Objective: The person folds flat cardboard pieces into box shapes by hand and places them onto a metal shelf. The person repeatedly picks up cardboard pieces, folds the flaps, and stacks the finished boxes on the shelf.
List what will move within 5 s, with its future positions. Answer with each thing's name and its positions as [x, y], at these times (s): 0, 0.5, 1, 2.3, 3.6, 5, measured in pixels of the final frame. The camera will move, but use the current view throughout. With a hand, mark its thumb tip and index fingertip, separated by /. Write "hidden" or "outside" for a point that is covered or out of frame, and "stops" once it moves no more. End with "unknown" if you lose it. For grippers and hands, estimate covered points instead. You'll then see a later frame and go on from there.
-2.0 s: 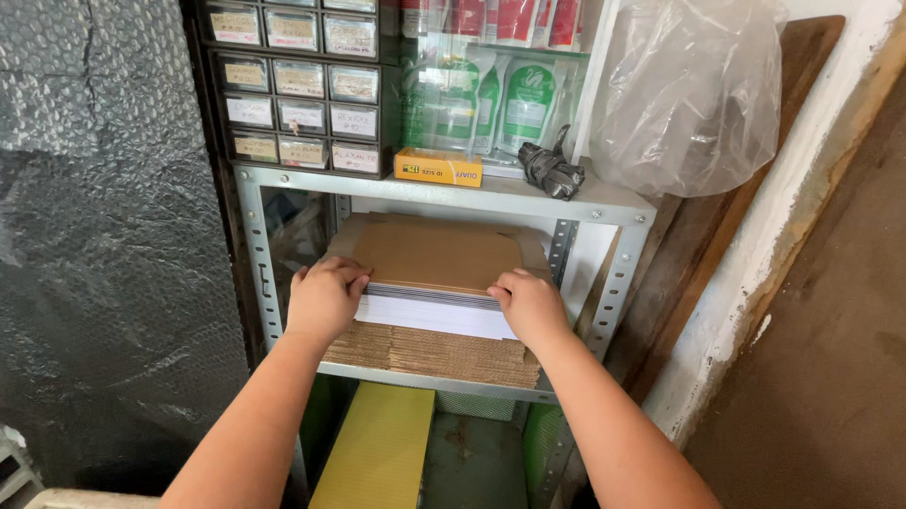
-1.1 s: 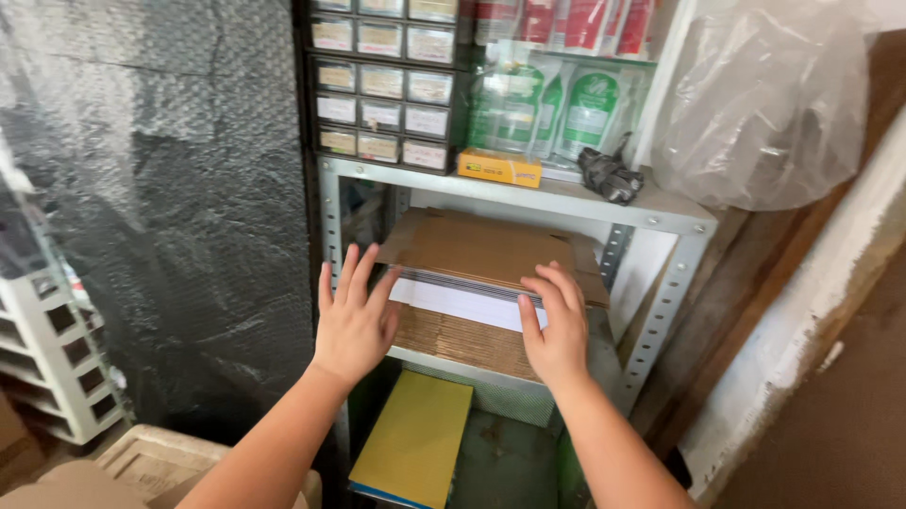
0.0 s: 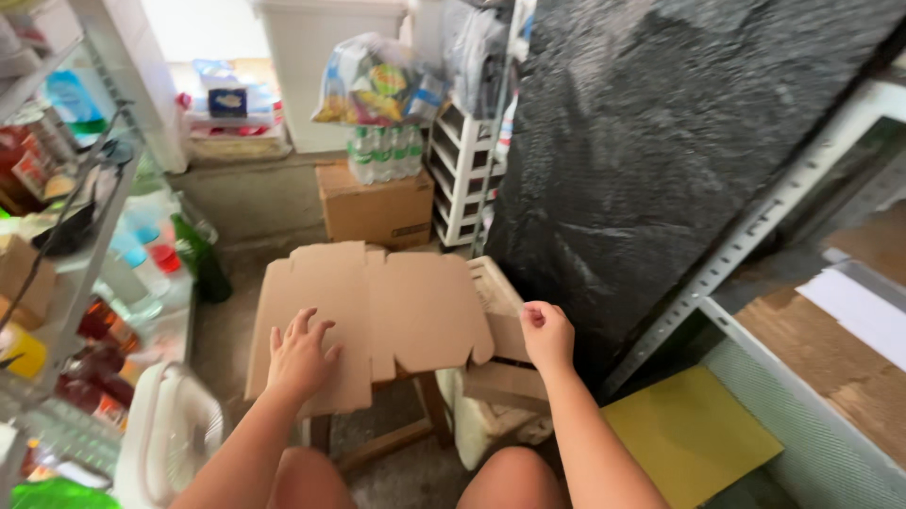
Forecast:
brown cardboard box blank: [371, 318] [363, 312] [354, 310] [359, 312] [312, 311] [291, 311]
left hand: [339, 349]/[332, 327] [337, 349]/[329, 329] [334, 349]/[325, 333] [341, 350]/[325, 325] [215, 314]/[262, 304] [245, 340]/[243, 337]
right hand: [525, 312]/[527, 308] [485, 339]/[501, 333] [482, 342]/[505, 330] [500, 342]/[508, 332] [370, 308]/[370, 302] [362, 328]/[373, 323]

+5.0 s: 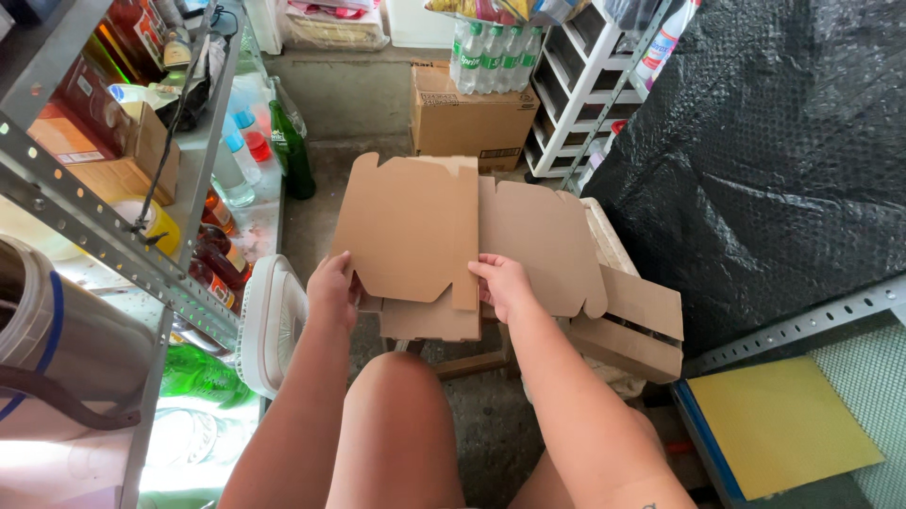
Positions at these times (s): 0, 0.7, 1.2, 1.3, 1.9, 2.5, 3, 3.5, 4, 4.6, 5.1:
brown cardboard box blank: [411, 238] [483, 228] [486, 236] [479, 234] [466, 229] [464, 228] [466, 227] [467, 226] [469, 226] [470, 227] [530, 231]
left hand: [348, 255]/[344, 250] [401, 246]/[389, 256] [416, 267]/[391, 256] [408, 266]/[385, 256] [393, 261]/[374, 254] [394, 262]/[374, 258] [393, 262]/[376, 254] [395, 263]/[377, 255] [394, 262]/[376, 256] [396, 261]/[377, 254] [435, 258]/[418, 242]
right hand: [464, 262]/[473, 257] [465, 261]/[478, 253] [485, 258]/[489, 259] [508, 258]/[510, 262] [550, 268]/[569, 263] [548, 270]/[569, 265] [549, 272]/[566, 267] [550, 272]/[567, 267] [551, 272]/[568, 268] [551, 271]/[572, 265] [620, 301]/[640, 279]

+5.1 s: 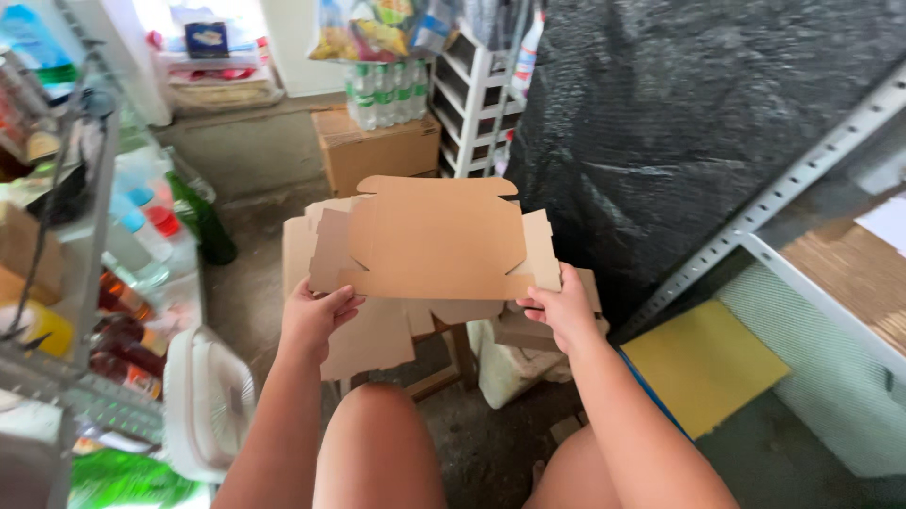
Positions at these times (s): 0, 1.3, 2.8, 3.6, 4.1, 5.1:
brown cardboard box blank: [436, 243] outside outside outside outside outside
left hand: [351, 288]/[333, 276] outside outside outside outside [706, 255]/[714, 243]
right hand: [530, 288]/[545, 265] outside outside outside outside outside

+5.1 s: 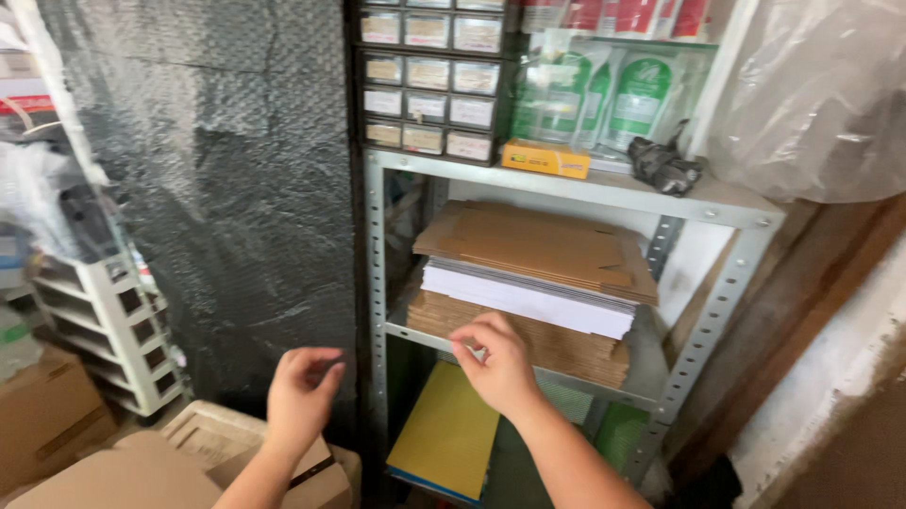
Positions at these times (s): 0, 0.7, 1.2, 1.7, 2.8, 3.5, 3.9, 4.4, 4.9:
brown cardboard box blank: [120, 481] [120, 481] [120, 481] [120, 481] [120, 481] [120, 481] [120, 481] outside outside
left hand: [337, 366]/[338, 354] outside outside outside outside outside stops
right hand: [455, 346]/[451, 343] [270, 446]/[265, 444] outside/[166, 508] outside outside outside outside/[206, 482] outside/[228, 477] [223, 470]/[236, 467]

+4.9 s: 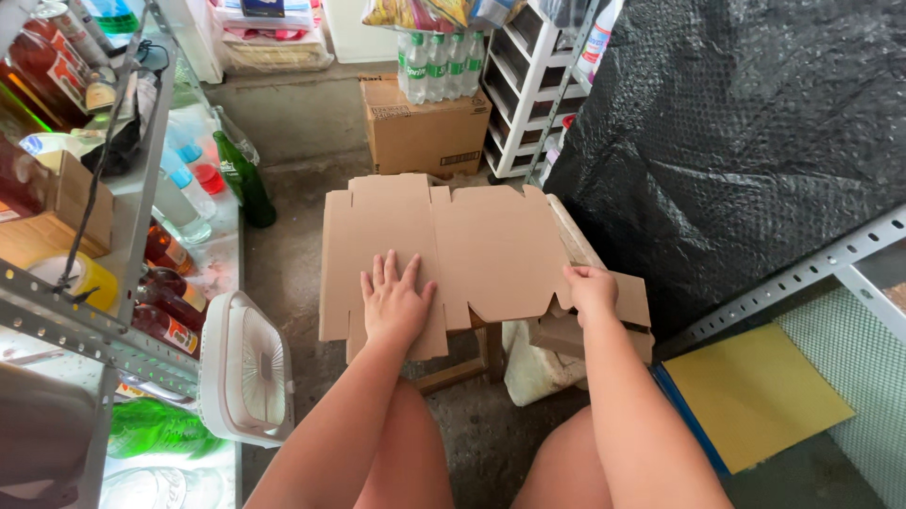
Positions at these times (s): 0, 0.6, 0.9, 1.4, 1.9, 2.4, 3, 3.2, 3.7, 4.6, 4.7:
brown cardboard box blank: [439, 259] [439, 259] [439, 259] [438, 256] [425, 256] [370, 252] [377, 262] [376, 263] [377, 256] [368, 236] [378, 238]
left hand: [435, 284]/[417, 260] [436, 283]/[418, 259] [437, 283]/[419, 259] [434, 281]/[417, 258] [355, 246]/[370, 241] [252, 271]/[294, 257] [300, 286]/[295, 271] [307, 286]/[295, 272] [313, 277]/[304, 265] [367, 258]/[345, 254] [380, 260]/[356, 255]
right hand: [564, 267]/[570, 271] [570, 273]/[570, 273] [572, 272]/[574, 272] [599, 229]/[565, 230] [502, 225]/[460, 227] [428, 269]/[442, 261] [431, 274]/[439, 263] [436, 275]/[443, 261] [447, 270]/[448, 250] [450, 259]/[444, 262] [443, 268]/[449, 262]

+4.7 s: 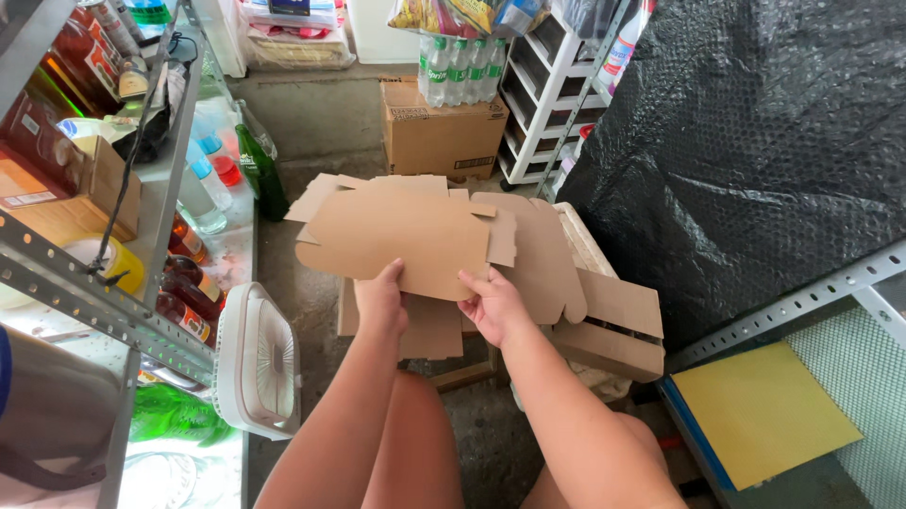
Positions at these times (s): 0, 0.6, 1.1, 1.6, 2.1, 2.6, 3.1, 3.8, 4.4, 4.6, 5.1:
brown cardboard box blank: [401, 238] [437, 250] [446, 253] [447, 252] [448, 254] [447, 255] [450, 255] [582, 268] outside outside outside
left hand: [401, 259]/[377, 253] [381, 270]/[343, 260] [386, 285]/[375, 261] [389, 289]/[377, 263] [387, 293]/[374, 264] [390, 297]/[373, 263] [390, 298]/[377, 264] [489, 304]/[487, 265] [746, 386]/[779, 293] [883, 392]/outside outside
right hand: [462, 270]/[467, 265] [491, 287]/[509, 270] [511, 286]/[527, 256] [509, 291]/[520, 263] [507, 291]/[519, 267] [507, 291]/[520, 268] [508, 291]/[523, 265] [649, 337]/[672, 308] outside outside outside

